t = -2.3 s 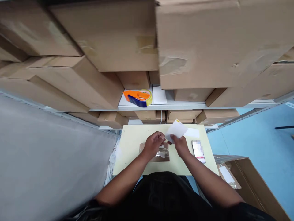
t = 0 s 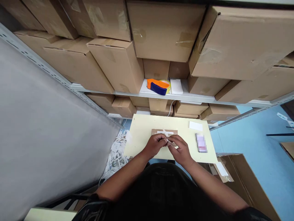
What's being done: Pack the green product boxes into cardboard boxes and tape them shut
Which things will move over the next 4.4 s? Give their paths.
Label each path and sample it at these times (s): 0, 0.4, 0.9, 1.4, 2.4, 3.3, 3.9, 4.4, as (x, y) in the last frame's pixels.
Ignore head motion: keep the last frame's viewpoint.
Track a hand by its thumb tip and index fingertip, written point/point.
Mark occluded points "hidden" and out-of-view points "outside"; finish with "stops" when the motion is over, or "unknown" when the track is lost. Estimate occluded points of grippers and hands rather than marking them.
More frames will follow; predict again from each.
white shipping label: (167, 139) (165, 140) (165, 140) (158, 146) (154, 141) (156, 146) (164, 137) (164, 137)
left hand: (167, 140)/(166, 143) (168, 142)/(166, 144) (166, 144)/(165, 146) (156, 145)/(157, 147) (99, 156)/(99, 160) (153, 145)/(155, 144) (157, 135)/(156, 139) (158, 135)/(154, 134)
right hand: (170, 144)/(167, 139) (169, 146)/(165, 140) (169, 141)/(168, 143) (159, 141)/(158, 145) (156, 138)/(156, 141) (161, 139)/(162, 140) (172, 136)/(174, 141) (172, 136)/(177, 135)

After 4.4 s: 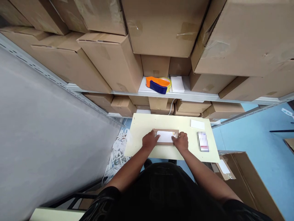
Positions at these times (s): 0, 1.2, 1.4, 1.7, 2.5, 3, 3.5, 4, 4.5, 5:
white shipping label: (165, 137) (180, 121) (191, 119) (226, 135) (282, 191) hidden hidden hidden hidden hidden
small taped cardboard box: (165, 138) (180, 122) (191, 121) (226, 136) (278, 191) hidden hidden hidden hidden hidden
left hand: (159, 135)/(155, 134) (167, 123)/(164, 118) (178, 118)/(176, 114) (212, 125)/(210, 120) (280, 163)/(269, 160) (225, 149)/(219, 150) (176, 149)/(175, 149) (158, 149)/(159, 149) (135, 185)/(137, 181) outside
right hand: (173, 136)/(178, 135) (198, 124)/(193, 122) (211, 126)/(205, 123) (255, 152)/(241, 148) outside (260, 161)/(251, 157) (213, 146)/(209, 143) (186, 131)/(184, 131) (157, 140)/(156, 139) (103, 219)/(108, 209)

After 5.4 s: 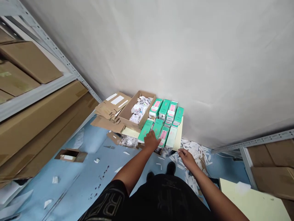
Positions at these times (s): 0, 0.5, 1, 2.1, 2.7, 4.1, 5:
green product box: (158, 128) (162, 127) (168, 138) outside outside outside outside
left hand: (160, 139)/(154, 130) (161, 132)/(156, 128) (166, 139)/(166, 134) outside outside outside outside
right hand: (179, 151)/(177, 151) (174, 136)/(173, 138) (175, 130)/(172, 130) outside outside outside outside

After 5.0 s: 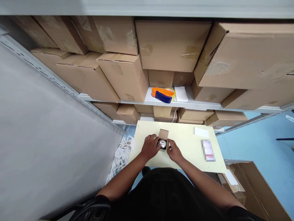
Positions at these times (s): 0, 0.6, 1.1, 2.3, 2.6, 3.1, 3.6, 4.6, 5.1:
green product box: (163, 142) (165, 142) (166, 143) hidden hidden hidden hidden (159, 136) (159, 136)
pale blue bottle: (163, 144) (164, 143) (164, 141) (166, 140) (164, 138) (162, 137) (164, 140) (159, 139) (159, 138)
right hand: (168, 150)/(166, 139) (164, 150)/(165, 139) (165, 151)/(165, 140) (165, 148)/(163, 142) (167, 146)/(164, 142) (168, 145)/(163, 143) (166, 149)/(162, 144) (166, 148)/(163, 148) (170, 144)/(168, 149)

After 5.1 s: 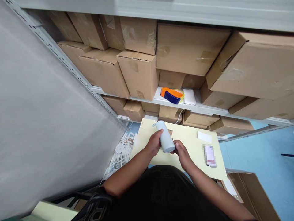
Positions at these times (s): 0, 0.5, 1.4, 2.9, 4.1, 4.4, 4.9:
green product box: (170, 134) (170, 134) (165, 139) stops
pale blue bottle: (165, 136) (172, 136) (170, 135) (167, 141) hidden hidden hidden
left hand: (163, 129)/(165, 133) (176, 145)/(173, 131) (159, 139)/(158, 142) (161, 140)/(160, 141) (163, 146)/(164, 138) (162, 147)/(165, 142) (163, 144)/(164, 141)
right hand: (176, 143)/(172, 147) (172, 136)/(178, 124) (173, 136)/(175, 125) (173, 145)/(174, 137) (169, 145)/(170, 142) (170, 147)/(170, 139) (170, 144)/(168, 138)

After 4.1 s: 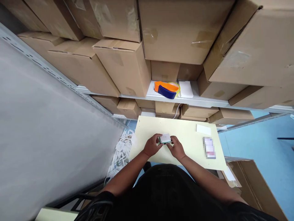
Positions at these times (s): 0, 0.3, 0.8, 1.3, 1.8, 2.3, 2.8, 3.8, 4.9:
green product box: (165, 139) (165, 140) (164, 138) (165, 139) (165, 139) (160, 135) (146, 122) stops
orange and blue tape dispenser: (166, 90) (166, 90) (166, 90) (166, 90) (166, 90) (166, 90) (166, 90) (164, 89) (190, 148)
left hand: (161, 144)/(161, 135) (160, 146)/(163, 140) (160, 142)/(162, 139) (161, 144)/(163, 141) (161, 145)/(160, 136) (159, 141)/(156, 132) (146, 127)/(145, 119) (139, 155)/(141, 154) (152, 173)/(153, 170)
right hand: (168, 143)/(168, 140) (168, 145)/(168, 137) (168, 142)/(166, 136) (169, 141)/(167, 138) (168, 143)/(169, 135) (162, 144)/(162, 134) (148, 131)/(149, 122) (165, 95)/(169, 94) (189, 155)/(189, 150)

